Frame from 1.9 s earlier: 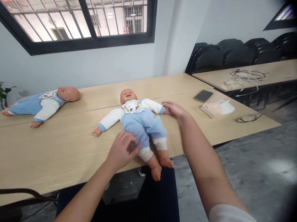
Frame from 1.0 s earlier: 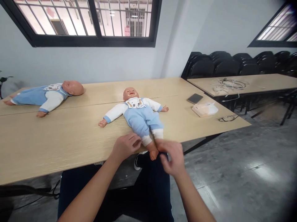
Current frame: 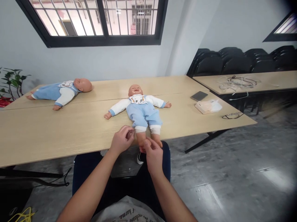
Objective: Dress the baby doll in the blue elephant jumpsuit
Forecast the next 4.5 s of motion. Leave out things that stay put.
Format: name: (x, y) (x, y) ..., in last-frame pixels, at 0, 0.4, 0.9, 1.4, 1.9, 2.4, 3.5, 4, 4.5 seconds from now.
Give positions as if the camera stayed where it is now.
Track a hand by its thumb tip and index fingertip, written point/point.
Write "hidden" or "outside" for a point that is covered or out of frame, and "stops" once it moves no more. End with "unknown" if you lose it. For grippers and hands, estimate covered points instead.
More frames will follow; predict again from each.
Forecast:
left hand: (134, 133)/(134, 132) (133, 130)/(133, 129) (130, 139)/(130, 140) (123, 134)/(124, 133) (137, 151)/(140, 148) (150, 145)/(150, 143) (139, 144)/(137, 139) (148, 151)/(148, 150) (148, 152)/(150, 149)
right hand: (144, 139)/(144, 136) (142, 140)/(142, 136) (138, 141)/(139, 137) (125, 144)/(129, 135) (148, 137)/(147, 134) (152, 134)/(151, 132) (149, 138)/(147, 138) (145, 141)/(145, 142) (151, 143)/(149, 137)

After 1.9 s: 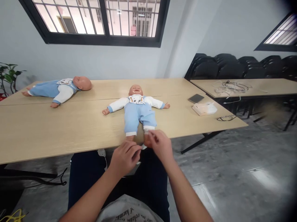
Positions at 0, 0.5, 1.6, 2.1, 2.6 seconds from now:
left hand: (137, 150)/(140, 147) (150, 144)/(150, 143) (140, 143)/(137, 138) (148, 150)/(148, 150) (148, 151)/(149, 149)
right hand: (149, 136)/(147, 133) (152, 134)/(150, 132) (149, 138)/(147, 138) (144, 141)/(145, 141) (151, 143)/(149, 137)

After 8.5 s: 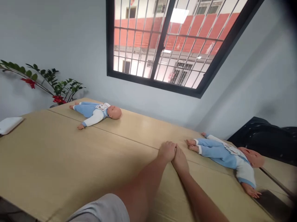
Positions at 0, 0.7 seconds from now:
left hand: (174, 149)/(175, 147) (116, 129)/(117, 123)
right hand: (176, 152)/(178, 144) (177, 166)/(176, 164)

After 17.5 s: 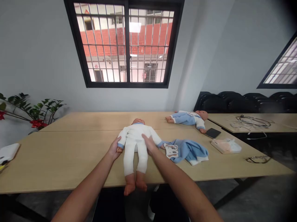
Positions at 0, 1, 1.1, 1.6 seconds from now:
baby doll in white top: (136, 139) (127, 139) stops
left hand: (124, 137)/(125, 135) (115, 136)/(114, 134) (116, 136)/(114, 134) (114, 139)/(111, 136)
right hand: (143, 132)/(143, 131) (165, 155)/(169, 149) (169, 157)/(170, 154) (165, 148)/(166, 149)

